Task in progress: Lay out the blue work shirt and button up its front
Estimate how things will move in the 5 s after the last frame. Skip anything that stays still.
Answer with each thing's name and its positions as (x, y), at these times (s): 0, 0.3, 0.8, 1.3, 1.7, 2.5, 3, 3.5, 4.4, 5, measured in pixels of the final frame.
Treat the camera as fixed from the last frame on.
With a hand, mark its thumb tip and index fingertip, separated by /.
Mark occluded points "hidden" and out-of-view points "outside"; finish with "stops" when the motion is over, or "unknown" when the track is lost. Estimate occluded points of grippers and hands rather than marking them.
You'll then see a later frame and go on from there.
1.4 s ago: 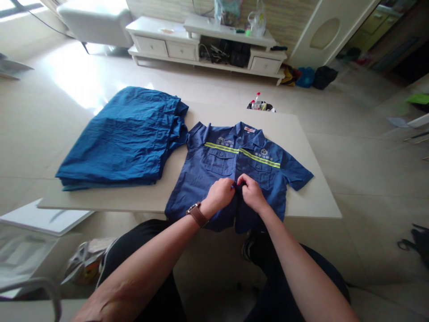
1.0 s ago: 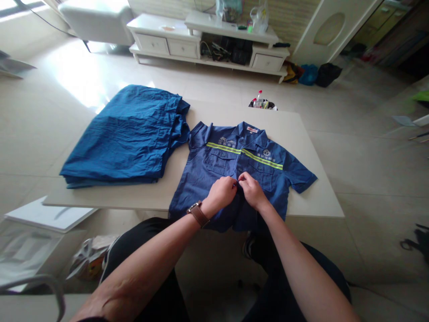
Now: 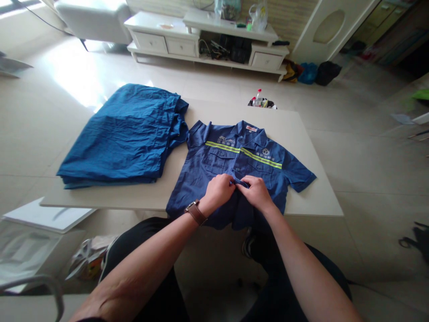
left hand: (231, 185)/(234, 185) (230, 184)/(234, 184) (231, 184)/(234, 187) (231, 185)/(234, 187) (232, 185)/(235, 187) (232, 185)/(235, 187) (232, 185)/(234, 188) (233, 185)/(235, 188) (234, 187)/(236, 189) (237, 197)/(238, 199)

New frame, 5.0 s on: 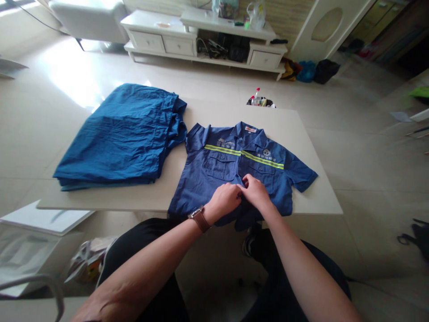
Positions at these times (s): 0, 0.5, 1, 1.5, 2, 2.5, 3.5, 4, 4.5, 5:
navy work shirt with yellow stripe: (238, 175) (239, 182) (236, 182) stops
left hand: (236, 197)/(238, 199) (240, 207)/(240, 207) (240, 190)/(235, 182) (230, 183)/(234, 184) (229, 184)/(234, 184) (231, 186)/(236, 187) (230, 186)/(236, 187) (232, 188)/(237, 189) (230, 185)/(237, 185) (232, 184)/(238, 185)

